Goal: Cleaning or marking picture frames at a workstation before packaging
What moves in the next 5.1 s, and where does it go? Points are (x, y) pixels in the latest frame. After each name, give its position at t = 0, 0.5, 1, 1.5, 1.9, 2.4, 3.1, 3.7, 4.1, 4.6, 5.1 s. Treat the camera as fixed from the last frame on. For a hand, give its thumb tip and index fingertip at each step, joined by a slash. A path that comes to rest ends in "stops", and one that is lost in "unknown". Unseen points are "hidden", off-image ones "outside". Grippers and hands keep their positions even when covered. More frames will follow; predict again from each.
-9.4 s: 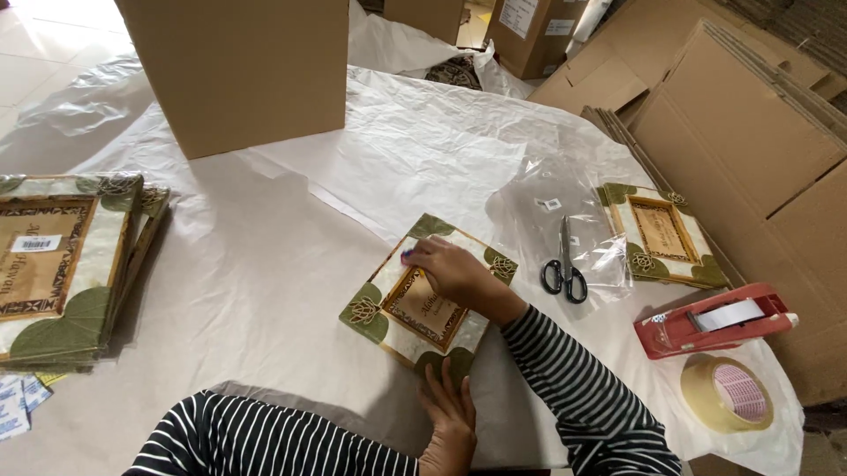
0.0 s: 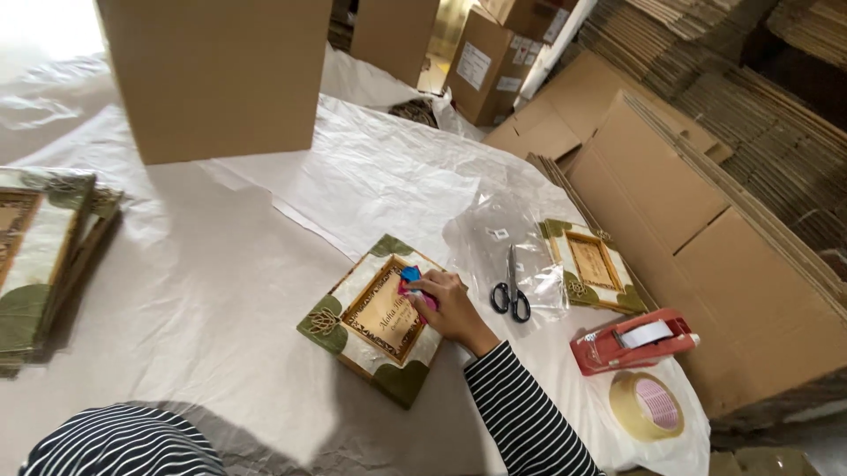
small multicolored cloth: (414, 287) (415, 287) (417, 293) (416, 291) (407, 290) (391, 276) (359, 323) (377, 299) (402, 271) (379, 304) (399, 268)
right hand: (410, 301)/(406, 292) (413, 301)/(405, 294) (415, 304)/(407, 296) (411, 304)/(406, 294) (401, 306)/(397, 298) (379, 277)/(383, 266) (358, 342)/(356, 333) (370, 316)/(369, 307) (401, 284)/(400, 273) (379, 318)/(373, 311) (402, 284)/(394, 269)

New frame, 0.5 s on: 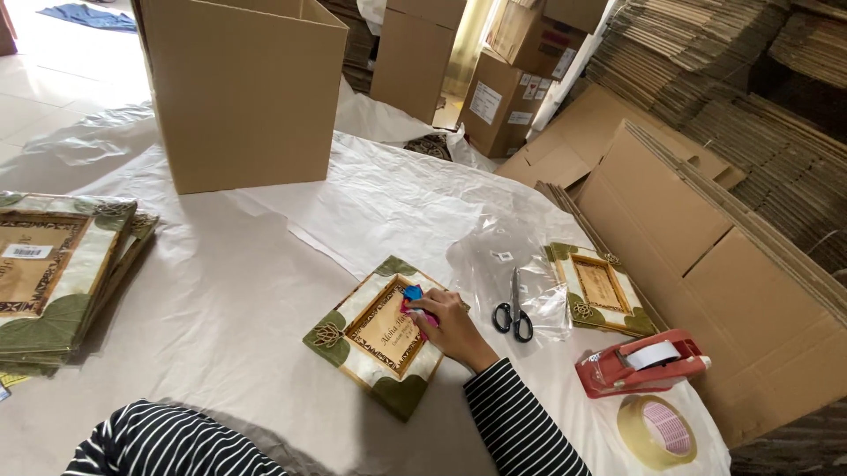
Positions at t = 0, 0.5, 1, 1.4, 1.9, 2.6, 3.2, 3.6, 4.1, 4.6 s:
small multicolored cloth: (416, 303) (418, 309) (417, 307) (408, 306) (395, 294) (359, 334) (379, 314) (405, 289) (379, 317) (402, 287)
left hand: outside/(467, 438) (448, 475)/(482, 425) (351, 309)/(344, 284) (354, 319)/(353, 289) stops
right hand: (414, 316)/(406, 310) (416, 319)/(408, 312) (412, 319)/(407, 310) (402, 321)/(398, 313) (383, 295)/(387, 285) (358, 351)/(356, 344) (372, 330)/(371, 322) (404, 302)/(403, 291) (379, 331)/(374, 325) (405, 301)/(397, 287)

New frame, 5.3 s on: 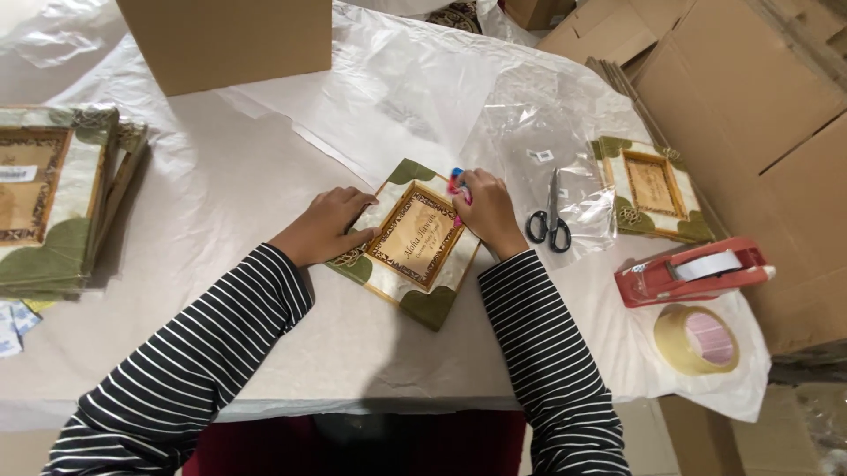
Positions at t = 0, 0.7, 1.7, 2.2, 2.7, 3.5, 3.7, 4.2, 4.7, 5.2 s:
green and white picture frame: (414, 238) (414, 238) (415, 238) (414, 241) (420, 179) (391, 183) stops
small multicolored cloth: (458, 186) (450, 190) (454, 190) (464, 186) (502, 173) (477, 185) (474, 183) (444, 165) (437, 165) (384, 214)
left hand: (372, 235)/(375, 203) (373, 236)/(375, 205) (379, 244)/(378, 201) (369, 241)/(368, 179) (343, 173)/(349, 159) (315, 157)/(321, 141) (311, 156)/(318, 146) (318, 156)/(319, 149) stops
right hand: (459, 196)/(456, 186) (451, 201)/(445, 198) (443, 202)/(456, 183) (437, 200)/(461, 182) (468, 164)/(498, 167) (454, 172)/(479, 185) (455, 175)/(475, 187) (442, 180)/(443, 169) (441, 186)/(428, 158) (395, 233)/(389, 214)

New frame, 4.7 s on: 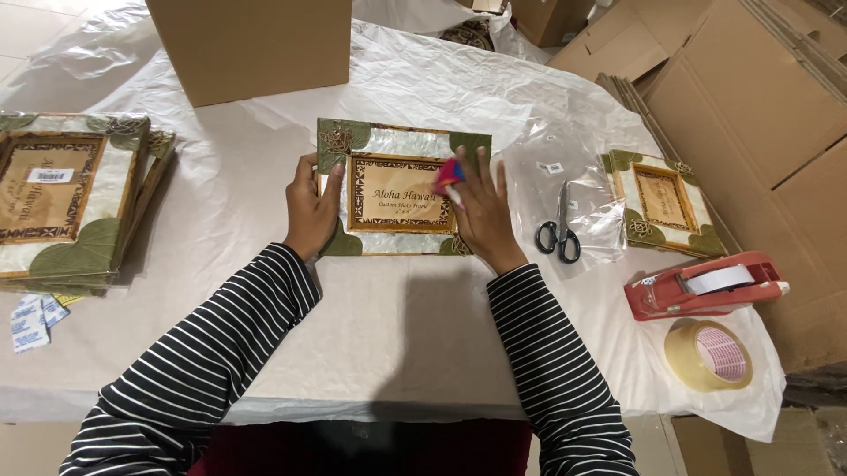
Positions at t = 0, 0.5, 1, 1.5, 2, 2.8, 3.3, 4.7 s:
green and white picture frame: (402, 190) (404, 191) (418, 200) (438, 212) (446, 219) (442, 211) (439, 211) (432, 204)
small multicolored cloth: (449, 176) (396, 222) (413, 201) (389, 236) (366, 269) (402, 235) (395, 244) (424, 241)
left hand: (336, 167)/(334, 159) (336, 168)/(335, 160) (351, 187)/(351, 174) (374, 214)/(365, 188) (387, 220)/(368, 187) (385, 215)/(366, 184) (384, 213)/(363, 183) (378, 206)/(355, 174)
right hand: (452, 195)/(440, 169) (407, 240)/(401, 222) (414, 221)/(419, 201) (392, 259)/(407, 241) (385, 267)/(376, 258) (412, 252)/(421, 242) (401, 255)/(415, 254) (427, 241)/(438, 244)

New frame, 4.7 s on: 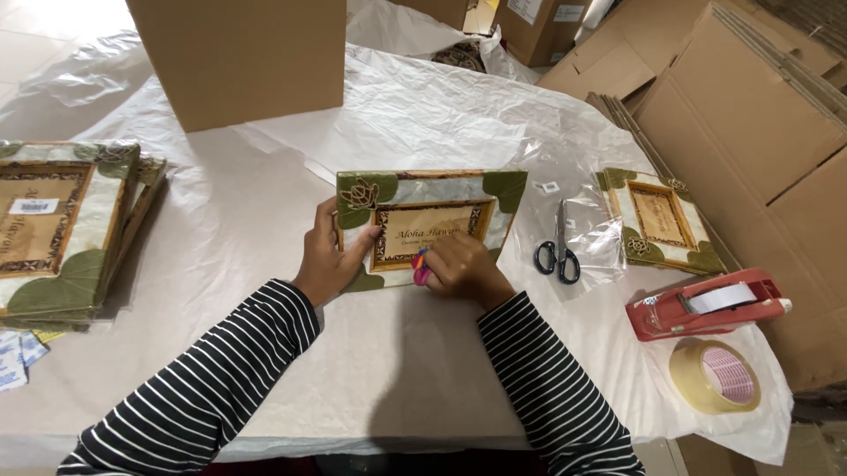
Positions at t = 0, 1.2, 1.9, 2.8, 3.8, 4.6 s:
small multicolored cloth: (421, 266) (400, 266) (405, 230) (504, 216) (508, 212) (539, 213)
right hand: (424, 265)/(436, 268) (401, 282)/(410, 275) (403, 255)/(399, 244) (510, 218)/(511, 215) (501, 216)/(509, 210) (562, 205)/(555, 202)

